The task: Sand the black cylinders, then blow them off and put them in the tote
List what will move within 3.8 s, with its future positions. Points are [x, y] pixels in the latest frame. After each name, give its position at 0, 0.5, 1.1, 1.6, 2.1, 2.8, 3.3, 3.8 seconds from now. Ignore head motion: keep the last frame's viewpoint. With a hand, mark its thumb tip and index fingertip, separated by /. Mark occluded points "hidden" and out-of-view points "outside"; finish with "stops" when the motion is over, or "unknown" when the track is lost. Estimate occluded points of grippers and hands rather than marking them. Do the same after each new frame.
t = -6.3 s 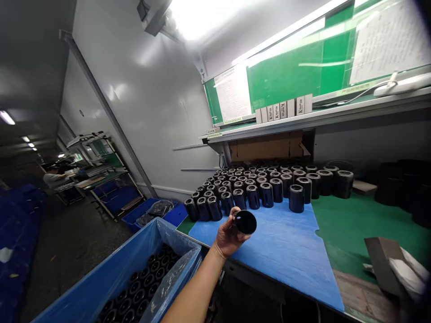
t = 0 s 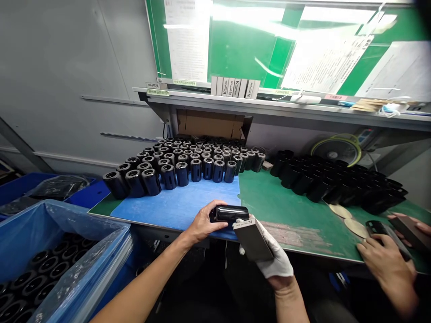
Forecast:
glossy black cylinder: [230, 214] [227, 210] [232, 210] [237, 212] [226, 213] [217, 212] [222, 214] [222, 213]
gray sanding block: hidden hidden [258, 213] [264, 218] [249, 213] [218, 202] [229, 207] [225, 199]
left hand: [229, 225]/[227, 206] [235, 219]/[230, 206] [236, 221]/[231, 204] [241, 219]/[234, 205] [230, 221]/[226, 205] [227, 225]/[225, 203] stops

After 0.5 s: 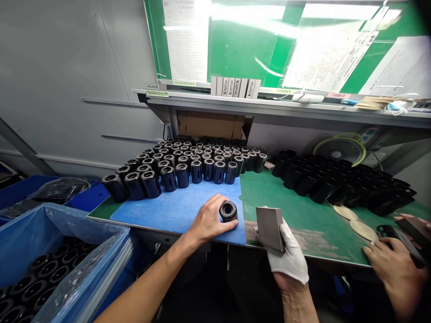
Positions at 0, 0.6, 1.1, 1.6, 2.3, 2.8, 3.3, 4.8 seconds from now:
glossy black cylinder: [228, 214] [234, 213] [239, 216] [228, 216] [219, 215] [224, 217] [223, 216] [228, 217]
gray sanding block: hidden [261, 216] [267, 221] [252, 216] [220, 205] [231, 211] [227, 203] [270, 224]
left hand: [237, 223]/[232, 209] [238, 224]/[233, 207] [243, 223]/[236, 207] [232, 225]/[228, 207] [229, 229]/[227, 206] [231, 228]/[229, 209] stops

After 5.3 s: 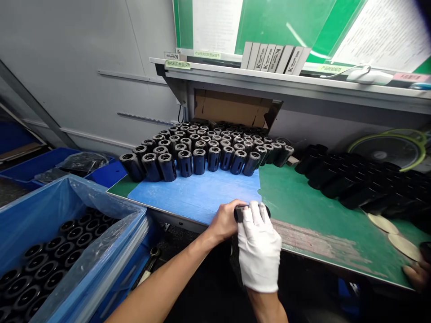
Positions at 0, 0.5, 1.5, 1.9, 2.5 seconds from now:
glossy black cylinder: [251, 213] [244, 210] [250, 210] [249, 210] [240, 205]
gray sanding block: [251, 220] [248, 213] [274, 209] [252, 224] [246, 203]
left hand: [247, 219]/[249, 206] [246, 214]/[248, 204] [251, 226]/[246, 203] [246, 215]/[248, 204] [244, 211]/[248, 204]
right hand: [246, 219]/[252, 199] [243, 215]/[244, 194] [271, 209]/[277, 196] [244, 219]/[241, 200] [238, 207]/[237, 195]

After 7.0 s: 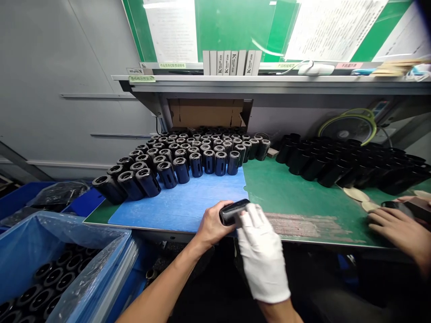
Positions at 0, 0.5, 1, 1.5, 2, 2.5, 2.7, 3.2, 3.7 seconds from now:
glossy black cylinder: [234, 213] [226, 210] [228, 209] [238, 209] [240, 215] [236, 210] [231, 211] [240, 215] [239, 213]
gray sanding block: [245, 221] [230, 199] [230, 199] [235, 211] [241, 225] [239, 208] [238, 201] [239, 228] [255, 182]
right hand: [247, 226]/[243, 206] [233, 218]/[230, 203] [229, 216]/[228, 200] [229, 210]/[226, 196] [231, 215]/[228, 200] unknown

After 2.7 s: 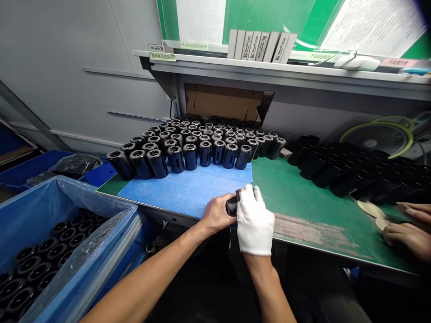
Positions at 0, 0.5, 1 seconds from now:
glossy black cylinder: [234, 205] [243, 210] [242, 208]
gray sanding block: [243, 196] [241, 222] [264, 181]
right hand: [242, 209]/[240, 193] [236, 211]/[234, 192] [269, 184]/[273, 172]

